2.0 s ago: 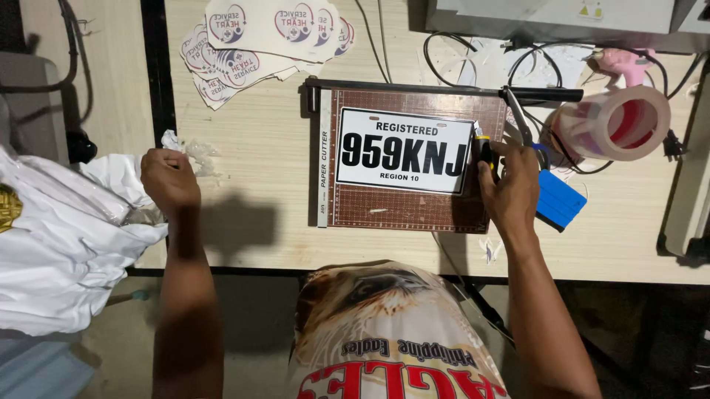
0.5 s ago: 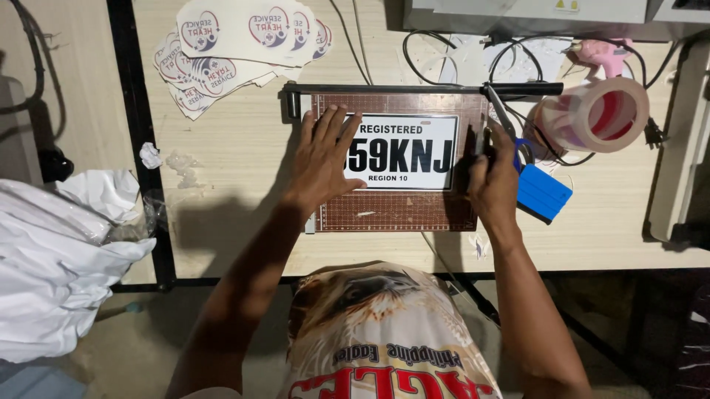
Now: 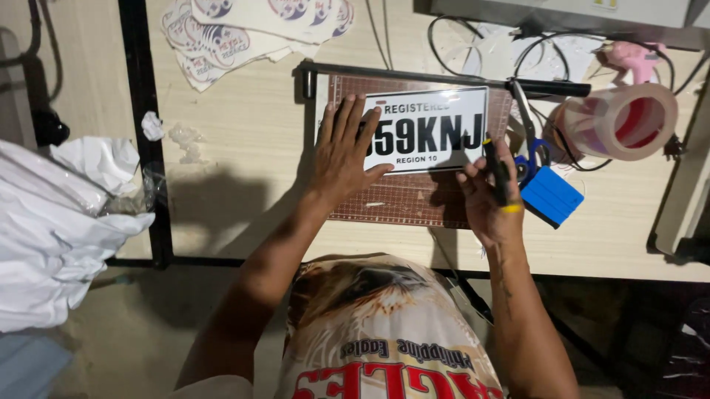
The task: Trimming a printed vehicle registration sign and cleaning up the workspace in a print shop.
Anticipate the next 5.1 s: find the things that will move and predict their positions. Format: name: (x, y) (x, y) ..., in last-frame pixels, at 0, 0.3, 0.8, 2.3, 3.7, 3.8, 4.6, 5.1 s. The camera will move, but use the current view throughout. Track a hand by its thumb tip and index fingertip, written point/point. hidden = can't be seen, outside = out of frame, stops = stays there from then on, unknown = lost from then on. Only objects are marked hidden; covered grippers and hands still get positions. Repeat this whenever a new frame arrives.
yellow and black utility knife: (498, 177) (451, 195) (430, 193) (420, 197) (462, 188) (462, 188) (463, 188) (484, 191)
left hand: (391, 171)/(377, 106) (388, 171)/(372, 111) (387, 174)/(372, 114) (389, 174)/(369, 113) (394, 177)/(412, 148) (396, 173)/(411, 142) (394, 176)/(407, 148) (387, 157)/(397, 133)
right hand: (514, 174)/(500, 143) (434, 184)/(451, 157) (415, 167)/(428, 157) (406, 173)/(415, 164) (453, 162)/(468, 150) (453, 162)/(469, 149) (452, 160)/(468, 149) (471, 161)/(486, 148)

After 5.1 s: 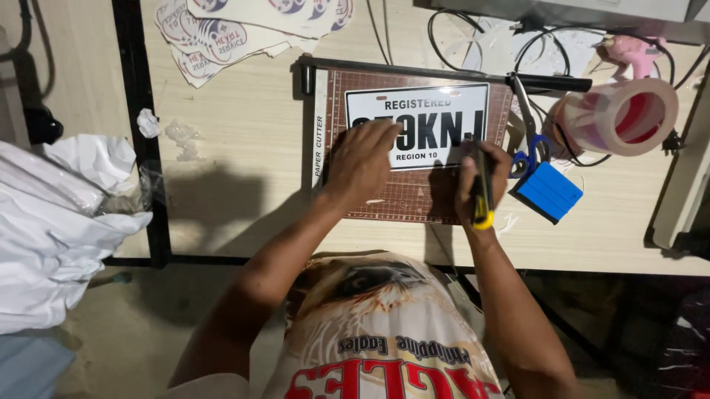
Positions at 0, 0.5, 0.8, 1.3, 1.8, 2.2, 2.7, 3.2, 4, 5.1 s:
yellow and black utility knife: (481, 188) (497, 181) (498, 179) (508, 177) (496, 181) (493, 182) (488, 183) stops
left hand: (384, 153)/(394, 129) (368, 167)/(352, 130) (356, 148)/(342, 122) (353, 139)/(351, 124) (360, 128)/(367, 112) (366, 145)/(356, 112) (358, 145)/(352, 127) (360, 143)/(350, 122) (373, 143)/(374, 140) (376, 139)/(357, 126)
right hand: (469, 157)/(485, 145) (490, 150)/(509, 143) (491, 150)/(510, 142) (498, 148)/(512, 143) (488, 151)/(505, 141) (485, 152)/(505, 140) (482, 155)/(499, 144) stops

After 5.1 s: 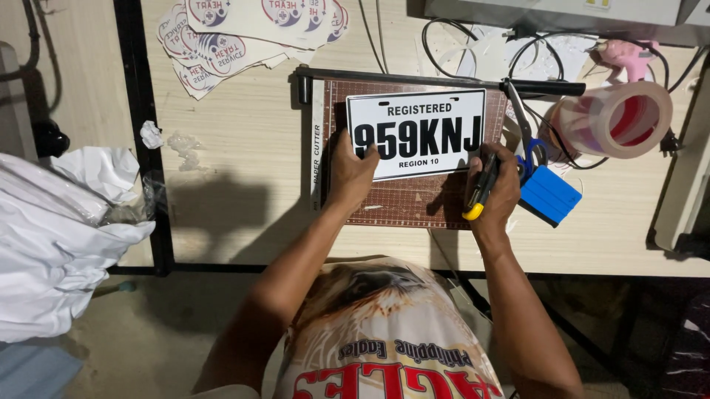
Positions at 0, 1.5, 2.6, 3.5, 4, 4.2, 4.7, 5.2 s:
yellow and black utility knife: (483, 185) (391, 197) (394, 205) (396, 191) (385, 187) (385, 179) (402, 181) (416, 206)
left hand: (375, 145)/(356, 132) (367, 151)/(366, 137) stops
right hand: (474, 157)/(490, 148) (388, 187)/(384, 177) (389, 194)/(388, 181) (392, 180)/(394, 167) (394, 169)/(374, 165) (385, 161)/(378, 151) (396, 172)/(394, 147) (406, 191)/(408, 185)

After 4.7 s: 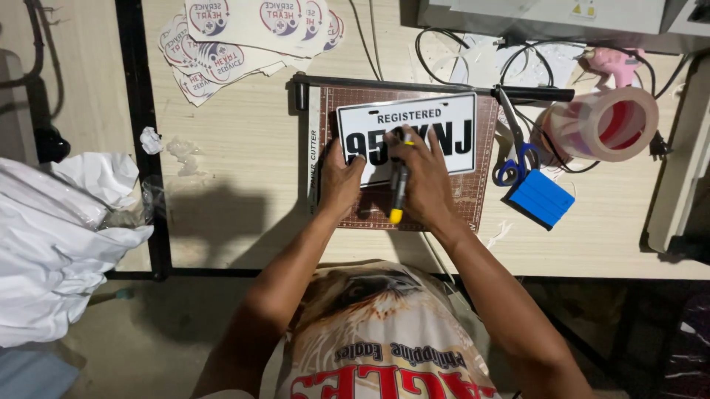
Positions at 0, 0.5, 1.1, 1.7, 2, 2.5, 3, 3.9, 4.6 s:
yellow and black utility knife: (402, 183) (415, 209) (425, 213) (455, 201) (446, 199) (430, 202) stops
left hand: (363, 157)/(354, 139) (365, 157)/(347, 132) (362, 159)/(350, 137) (375, 154)/(332, 115) (382, 166)/(345, 115) stops
right hand: (395, 174)/(393, 150) (406, 193)/(407, 187) (406, 192)/(417, 183) (437, 178)/(451, 164) (430, 175)/(447, 162) (416, 178)/(430, 171) (414, 177)/(427, 170) (415, 178)/(422, 163) (411, 180)/(423, 170)

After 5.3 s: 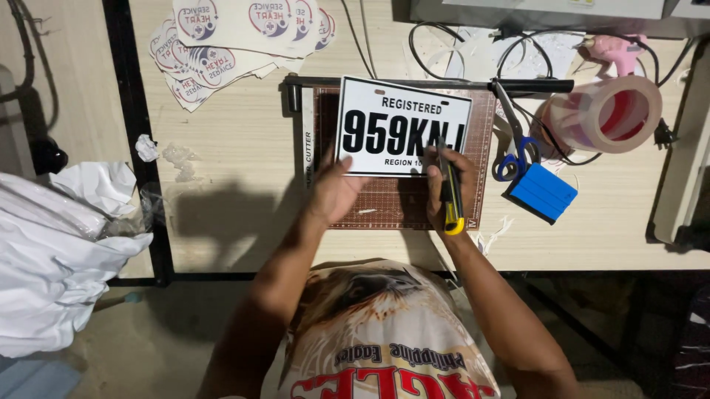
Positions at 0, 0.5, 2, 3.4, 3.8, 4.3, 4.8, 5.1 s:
yellow and black utility knife: (450, 192) (429, 201) (413, 196) (425, 190) (424, 189) (421, 191) (447, 188) (452, 188)
left hand: (353, 156)/(360, 136) (374, 155)/(390, 149) (374, 158)/(390, 158) (379, 188)/(384, 168) (378, 190)/(385, 170) (379, 187)/(385, 168) (396, 175)/(402, 146) (402, 173)/(406, 142)
right hand: (432, 168)/(447, 152) (408, 178)/(418, 169) (402, 177)/(404, 169) (410, 168)/(424, 160) (408, 167)/(422, 158) (407, 167)/(418, 153) (429, 167)/(443, 157) (431, 166)/(444, 155)

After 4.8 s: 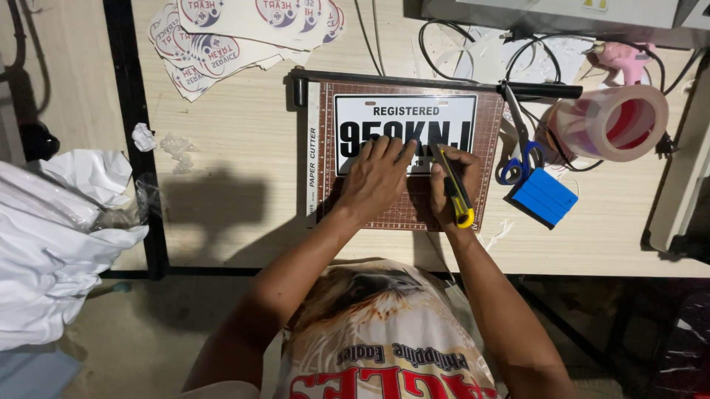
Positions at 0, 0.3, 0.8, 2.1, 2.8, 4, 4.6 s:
yellow and black utility knife: (454, 188) (459, 188) (450, 188) (433, 187) (462, 186) (496, 191) (456, 199)
left hand: (402, 172)/(410, 143) (407, 171)/(413, 139) (409, 169)/(413, 136) (399, 178)/(403, 148) (403, 173)/(413, 137) (412, 188)/(425, 149) (408, 189)/(420, 148)
right hand: (436, 166)/(451, 156) (439, 165)/(453, 154) (433, 165)/(448, 157) (419, 163)/(432, 156) (443, 163)/(458, 154) (478, 162)/(489, 157) (439, 174)/(454, 168)

